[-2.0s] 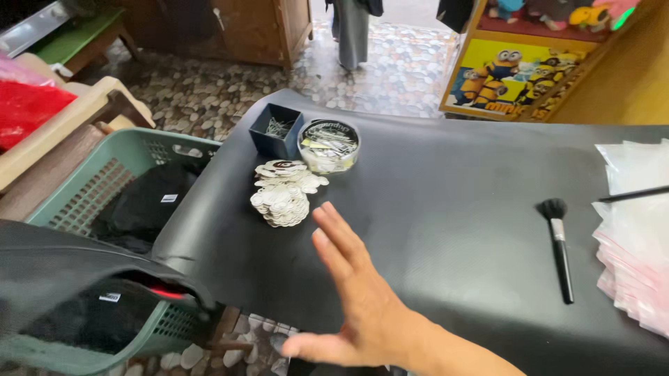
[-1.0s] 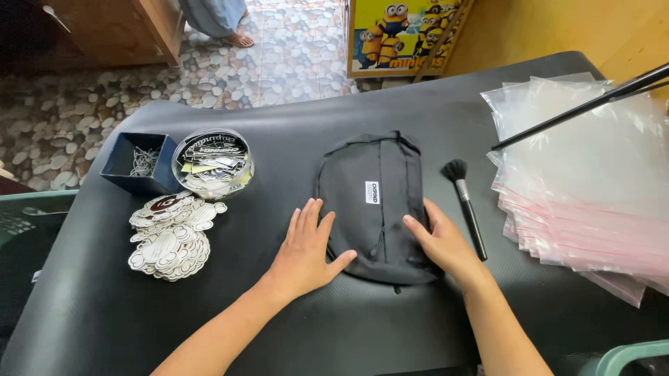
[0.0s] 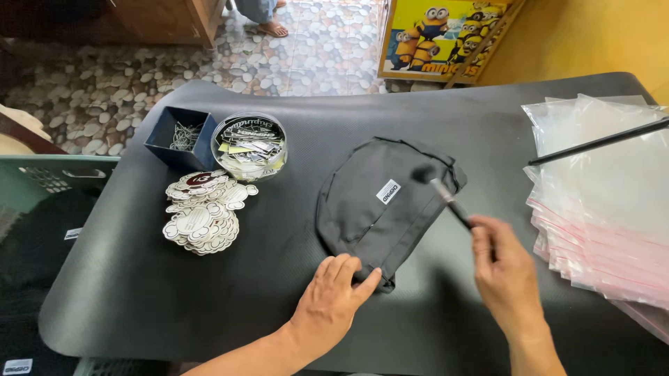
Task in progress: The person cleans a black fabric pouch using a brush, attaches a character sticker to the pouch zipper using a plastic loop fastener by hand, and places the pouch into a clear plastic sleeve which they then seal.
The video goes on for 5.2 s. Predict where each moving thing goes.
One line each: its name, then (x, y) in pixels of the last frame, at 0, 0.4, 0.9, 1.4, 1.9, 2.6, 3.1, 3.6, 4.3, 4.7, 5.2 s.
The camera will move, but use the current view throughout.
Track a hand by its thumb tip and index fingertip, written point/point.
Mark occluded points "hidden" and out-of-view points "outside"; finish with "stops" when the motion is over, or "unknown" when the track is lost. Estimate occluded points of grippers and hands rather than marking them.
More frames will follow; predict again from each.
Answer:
black fabric pouch: (387, 207) (383, 211) (379, 205) (391, 192) stops
black makeup brush: (456, 209) (432, 182) (481, 178) (509, 209) (502, 210) stops
thin plastic loop fastener: hidden hidden hidden hidden hidden hidden hidden (170, 116) (285, 141) (372, 173) (397, 181)
left hand: (342, 285)/(377, 273) (336, 286)/(367, 283) (323, 280)/(327, 253) (327, 256)/(329, 231) (181, 179)/(173, 168) (197, 132)/(198, 135) (173, 122)/(181, 132) (162, 110)/(164, 114) (276, 143)/(276, 146) (355, 181)/(350, 180) (333, 247)/(322, 223)
right hand: (478, 239)/(473, 223) (439, 196)/(435, 197) (502, 214)/(499, 202) (513, 238)/(525, 216) (479, 218)/(496, 195) (440, 232)/(446, 214) (439, 233)/(444, 217) (441, 233)/(444, 217) (393, 203)/(397, 168) (391, 169)/(384, 170) (416, 193)/(402, 190)

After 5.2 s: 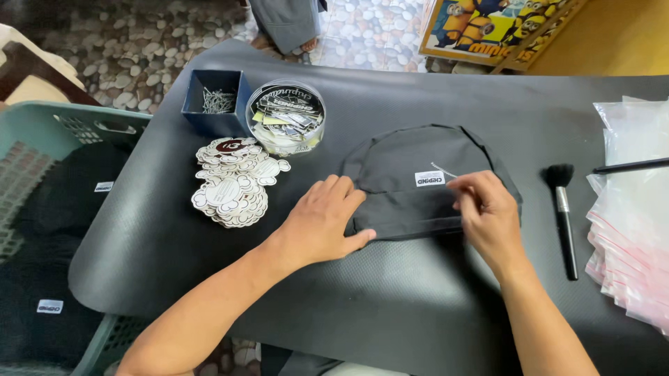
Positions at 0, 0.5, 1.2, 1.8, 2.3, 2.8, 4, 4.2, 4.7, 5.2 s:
black fabric pouch: (429, 184) (437, 175) (438, 174) (448, 175) stops
thin plastic loop fastener: (445, 172) (388, 171) (375, 166) (376, 167) (376, 168) (393, 146) (376, 169) (382, 162) (374, 162) (375, 168)
left hand: (365, 235)/(356, 209) (359, 205)/(346, 192) (356, 178)/(354, 185) (391, 174)/(384, 168) (374, 182)/(370, 171) (366, 168)/(363, 166) (367, 169)/(363, 167) (365, 166)/(364, 163) (368, 166)/(368, 161) (371, 175)/(367, 173)
right hand: (464, 188)/(450, 183) (389, 194)/(382, 180) (374, 189)/(373, 181) (380, 181)/(382, 180) (376, 179)/(378, 180) (401, 165)/(392, 157) (380, 177)/(380, 172) (392, 170)/(392, 166) (377, 182)/(374, 168) (374, 179)/(376, 173)

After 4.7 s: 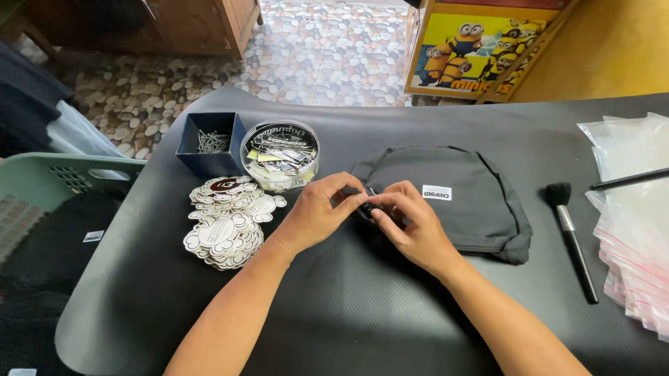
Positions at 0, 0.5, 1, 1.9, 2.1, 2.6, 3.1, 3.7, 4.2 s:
right hand: (375, 213)/(371, 199) (372, 211)/(373, 204) (372, 208)/(373, 200) (391, 200)/(392, 194) (388, 204)/(393, 205) (385, 209)/(390, 215) (386, 206)/(392, 210) (392, 205)/(383, 201) (384, 205)/(383, 203)

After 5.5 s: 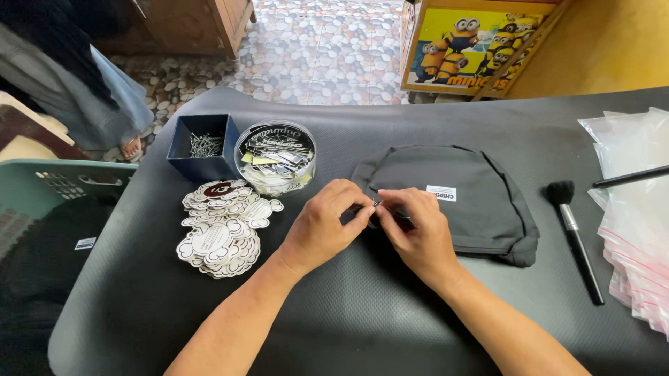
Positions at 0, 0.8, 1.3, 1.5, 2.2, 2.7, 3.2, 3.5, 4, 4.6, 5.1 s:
thin plastic loop fastener: (375, 207) (366, 218) (357, 230) (349, 244) (367, 233) (377, 223) (373, 230) stops
skull-and-crossbones character sticker: (217, 189) (217, 189) (217, 189) (217, 189) (217, 189) (217, 189) (217, 189) (217, 189) (214, 190) (200, 190) (219, 169)
left hand: (369, 205)/(367, 208) (360, 217)/(363, 214) (357, 211)/(353, 212) (355, 211)/(349, 213) (358, 196)/(360, 199) (374, 211)/(374, 206) (360, 197)/(362, 192) (277, 182)/(271, 184) (226, 182)/(194, 187) (210, 191)/(182, 193) (219, 177)/(197, 155)
right hand: (379, 207)/(380, 195) (370, 220)/(368, 214) (367, 235)/(364, 231) (365, 244)/(360, 241) (384, 223)/(382, 218) (378, 223)/(381, 217) (377, 223)/(380, 220) (377, 220)/(378, 215) (378, 220)/(379, 222) (377, 219)/(377, 220) (374, 220)/(375, 215)

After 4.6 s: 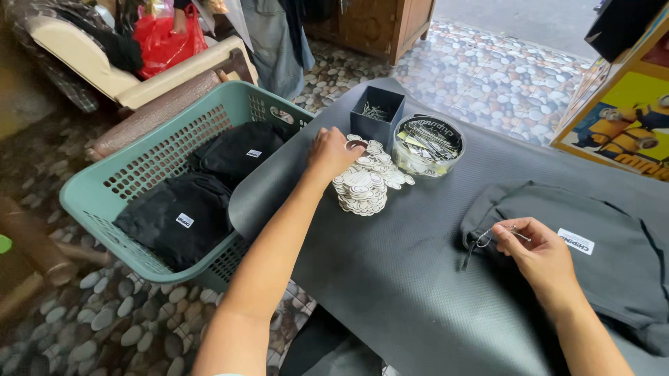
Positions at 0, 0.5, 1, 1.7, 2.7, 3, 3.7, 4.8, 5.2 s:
thin plastic loop fastener: (487, 234) (485, 235) (486, 233) (490, 234) (508, 225) (504, 222) (508, 229) stops
skull-and-crossbones character sticker: (355, 145) (395, 128) (506, 175) (502, 185) (483, 214) stops
left hand: (362, 149)/(341, 142) (394, 133)/(384, 113) (508, 181)/(503, 175) (495, 178)/(496, 177) (494, 200)/(499, 196) (494, 204)/(499, 201) stops
right hand: (498, 229)/(497, 230) (494, 228)/(495, 226) (494, 225)/(496, 224) (499, 227)/(500, 224) (507, 228)/(506, 223) (509, 226)/(507, 222) (503, 227)/(501, 224) stops

